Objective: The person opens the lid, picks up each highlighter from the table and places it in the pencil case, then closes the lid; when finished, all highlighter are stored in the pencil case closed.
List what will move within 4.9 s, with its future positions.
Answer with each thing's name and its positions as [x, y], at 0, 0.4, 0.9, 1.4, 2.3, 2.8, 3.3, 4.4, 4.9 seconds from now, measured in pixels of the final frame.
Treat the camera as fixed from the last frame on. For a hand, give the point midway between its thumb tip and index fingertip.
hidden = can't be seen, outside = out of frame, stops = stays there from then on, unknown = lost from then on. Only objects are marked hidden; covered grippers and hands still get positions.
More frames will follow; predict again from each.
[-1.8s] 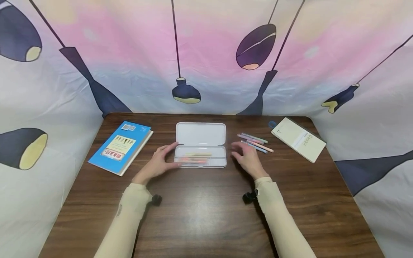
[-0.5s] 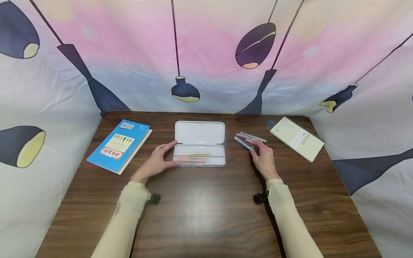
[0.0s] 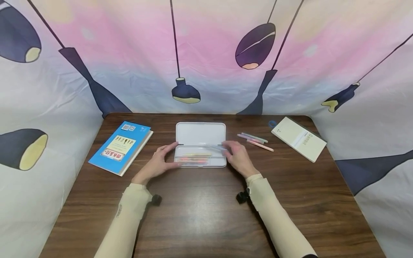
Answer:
blue highlighter: [215, 148] [195, 150] stops
peach highlighter: [260, 145] [260, 145] [260, 145] [260, 145] [258, 145] [259, 145] [253, 148] [215, 148] [196, 149]
right hand: [217, 148] [200, 150] [197, 151] [203, 148] [255, 143] [261, 145] [257, 151] [215, 149] [198, 149]

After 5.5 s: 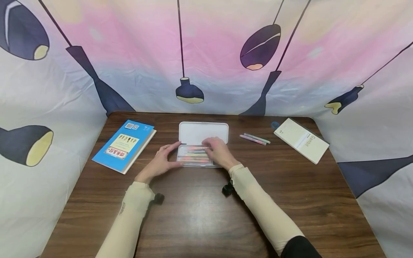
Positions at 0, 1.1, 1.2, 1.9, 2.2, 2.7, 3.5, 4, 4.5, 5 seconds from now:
lilac highlighter: [253, 140] [253, 140] [253, 140] [253, 140] [251, 141] [244, 137] [214, 142] [198, 148] stops
right hand: [199, 147] [246, 142] [248, 141] [252, 142] [252, 143] [247, 140] [217, 142] [200, 150] stops

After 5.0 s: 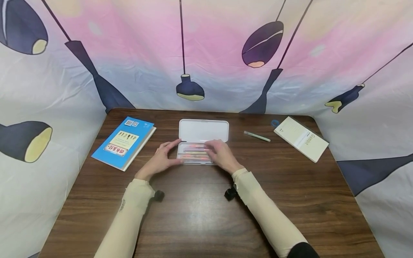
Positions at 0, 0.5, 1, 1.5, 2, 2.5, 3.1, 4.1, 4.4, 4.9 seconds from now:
green highlighter: [257, 136] [257, 136] [257, 136] [256, 136] [253, 139] [254, 139] [247, 136] [217, 136] [208, 139] [197, 145]
right hand: [200, 148] [225, 142] [256, 137] [257, 137] [255, 139] [255, 141] [250, 138] [220, 136] [212, 139] [199, 143]

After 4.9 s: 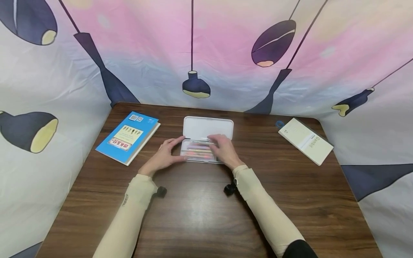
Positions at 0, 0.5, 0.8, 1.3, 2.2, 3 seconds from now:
right hand: [204, 141] [203, 142] [204, 142] [211, 133] [218, 120] [221, 140]

